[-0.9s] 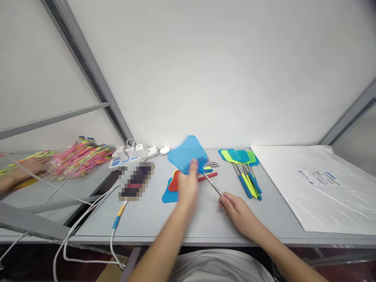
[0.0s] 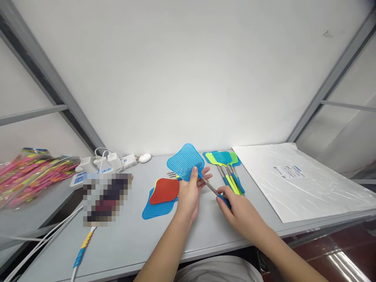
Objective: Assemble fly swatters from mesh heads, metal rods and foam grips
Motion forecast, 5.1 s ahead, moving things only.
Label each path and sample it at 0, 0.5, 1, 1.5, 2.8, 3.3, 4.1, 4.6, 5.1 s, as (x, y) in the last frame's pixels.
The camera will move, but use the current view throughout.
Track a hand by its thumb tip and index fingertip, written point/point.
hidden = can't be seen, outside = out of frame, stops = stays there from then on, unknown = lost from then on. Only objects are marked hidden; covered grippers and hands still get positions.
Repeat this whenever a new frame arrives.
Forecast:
blue telescopic fly swatter: (203, 179) (227, 164) (227, 166) (228, 165) (224, 169) stops
red foam grip: (193, 181) (193, 181) (193, 181) (193, 181) (193, 181) (194, 184) (201, 201) (189, 200) (188, 199)
telescopic metal rod: (184, 168) (184, 168) (184, 168) (184, 168) (184, 168) (184, 168) (184, 163) (199, 159) (208, 159)
left hand: (197, 167)/(202, 167) (220, 192)/(223, 186) (226, 199)/(229, 191) (242, 198)/(235, 173) (236, 201)/(228, 176) (200, 195)/(197, 186) (202, 200)/(198, 196) (189, 193)/(191, 194) (191, 192)/(192, 193)
right hand: (218, 198)/(216, 195) (231, 167)/(232, 170) (238, 171)/(238, 175) (237, 188)/(236, 180) (237, 187)/(237, 178) (192, 166)/(193, 170) (184, 163)/(185, 164) (192, 156)/(191, 157) (202, 160)/(201, 159)

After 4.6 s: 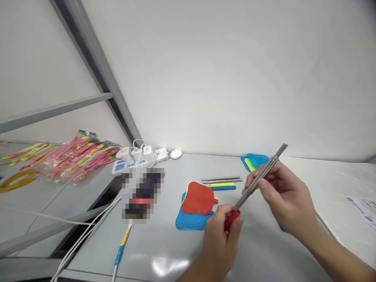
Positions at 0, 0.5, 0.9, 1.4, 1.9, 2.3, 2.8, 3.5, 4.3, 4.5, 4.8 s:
red foam grip: (231, 220) (231, 219) (241, 223) (238, 216) (242, 231) (243, 232) (242, 233) (233, 218) (178, 272) (179, 269) (176, 260)
telescopic metal rod: (259, 178) (273, 181) (286, 198) (258, 203) (256, 206) (254, 209) (252, 213) (209, 216) (173, 219) (172, 217) (170, 218)
left hand: (239, 219)/(238, 217) (241, 217)/(240, 217) (250, 227)/(250, 231) (244, 217)/(249, 222) (241, 236)/(233, 203) (216, 214)/(208, 194) (217, 215)/(210, 196) (247, 212)/(241, 195) (174, 227)/(183, 223) (176, 227)/(178, 215) (174, 230)/(178, 215)
right hand: (259, 178)/(256, 178) (274, 186)/(271, 183) (285, 201)/(282, 202) (256, 194)/(251, 205) (243, 197)/(248, 221) (243, 198)/(247, 219) (239, 207)/(244, 225) (252, 182)/(249, 197) (191, 223)/(192, 195) (193, 221)/(192, 198) (201, 215)/(191, 208)

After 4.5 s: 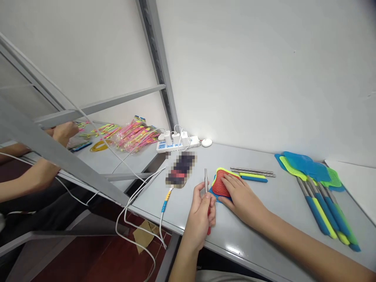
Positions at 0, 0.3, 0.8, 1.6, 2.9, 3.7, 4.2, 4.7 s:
red mesh swatter head: (222, 184) (227, 183) (323, 197) (343, 218) (353, 214) outside outside (368, 181)
red foam grip: (209, 226) (207, 220) hidden hidden hidden (286, 209) hidden hidden
telescopic metal rod: (206, 185) (205, 184) (283, 233) (279, 207) (286, 212) (316, 205) (318, 210) (297, 196)
left hand: (210, 192)/(211, 186) (210, 193)/(211, 186) (271, 234)/(279, 219) (262, 210)/(275, 203) (271, 214)/(276, 213) (323, 214)/(311, 216) (317, 211)/(307, 230) (288, 204)/(283, 212)
right hand: (221, 197)/(221, 179) (230, 192)/(220, 185) (347, 215)/(350, 219) (375, 240)/outside (353, 217)/(347, 241) outside/(374, 211) (357, 199)/(347, 209) (333, 190)/(322, 199)

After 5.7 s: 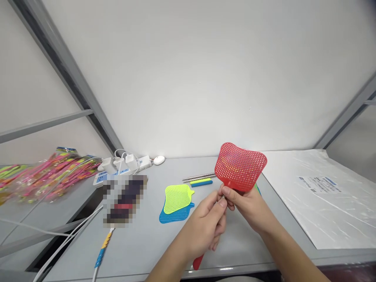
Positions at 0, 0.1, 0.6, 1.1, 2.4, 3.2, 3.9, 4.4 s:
red mesh swatter head: (239, 167) (238, 168) (265, 155) (286, 157) hidden hidden outside outside
red foam grip: (199, 259) (196, 258) hidden hidden (148, 186) (104, 224) outside (48, 262)
telescopic metal rod: (222, 200) (220, 200) (231, 193) (226, 186) (269, 184) (252, 201) (216, 228) (221, 214)
left hand: (223, 199)/(230, 211) (223, 200)/(231, 212) (224, 207)/(217, 225) (201, 203)/(196, 216) (191, 186)/(193, 185) (167, 228)/(165, 227) (189, 221)/(188, 251) (170, 212)/(169, 241)
right hand: (222, 188)/(224, 199) (221, 188)/(223, 199) (242, 173)/(237, 178) (243, 175)/(236, 181) (239, 177)/(230, 182) (268, 189)/(259, 197) (255, 208)/(242, 220) (288, 194)/(276, 204)

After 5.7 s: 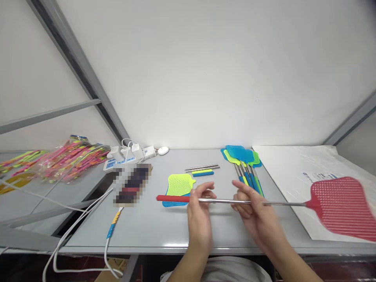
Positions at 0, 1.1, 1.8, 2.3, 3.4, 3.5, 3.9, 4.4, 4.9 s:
blue telescopic fly swatter: (245, 167) (245, 167) (245, 167) (245, 167) (245, 167) (245, 167) (245, 167) (252, 163) (255, 165)
red mesh swatter head: (344, 207) (242, 182) (233, 168) (261, 137) (238, 149) (239, 150) (242, 149) (247, 149) (253, 152)
red foam grip: (173, 199) (161, 196) (169, 193) (234, 180) (251, 172) (253, 178) (252, 183) stops
telescopic metal rod: (241, 202) (196, 188) (201, 180) (241, 166) (245, 163) (245, 162) (247, 164) (250, 164) (253, 166)
bunch of blue and green fly swatters: (245, 171) (245, 171) (245, 171) (245, 171) (245, 171) (245, 171) (245, 171) (250, 164) (251, 166)
left hand: (193, 189)/(211, 184) (144, 185)/(147, 194) (161, 181)/(167, 194) (227, 186)/(229, 185) (188, 189)/(193, 186) (197, 188)/(201, 185) (260, 209)/(255, 175) (259, 198)/(258, 173) (259, 196)/(257, 175)

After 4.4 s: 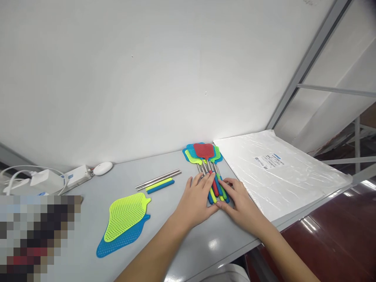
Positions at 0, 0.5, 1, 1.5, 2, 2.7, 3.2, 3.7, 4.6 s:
red foam grip: (215, 187) (216, 188) (216, 187) (216, 187) (214, 188) (216, 194) (212, 197) stops
telescopic metal rod: (157, 179) (157, 179) (157, 179) (157, 179) (157, 179) (157, 179) (157, 179) (157, 179) (181, 159)
bunch of blue and green fly swatters: (207, 168) (209, 170) (208, 170) (206, 169) (202, 172) (199, 172) (185, 185) stops
left hand: (221, 203)/(218, 175) (221, 201)/(217, 177) (221, 197)/(218, 179) (223, 198)/(219, 179) (222, 199)/(215, 175) (213, 180)/(205, 166) (194, 196)/(198, 193) (137, 192)/(139, 195) (153, 202)/(152, 199)
right hand: (219, 201)/(217, 181) (221, 199)/(218, 180) (224, 191)/(217, 179) (224, 193)/(216, 181) (224, 192)/(218, 181) (210, 174)/(209, 174) (202, 175)/(199, 169) (158, 177)/(159, 181) (174, 160)/(172, 162)

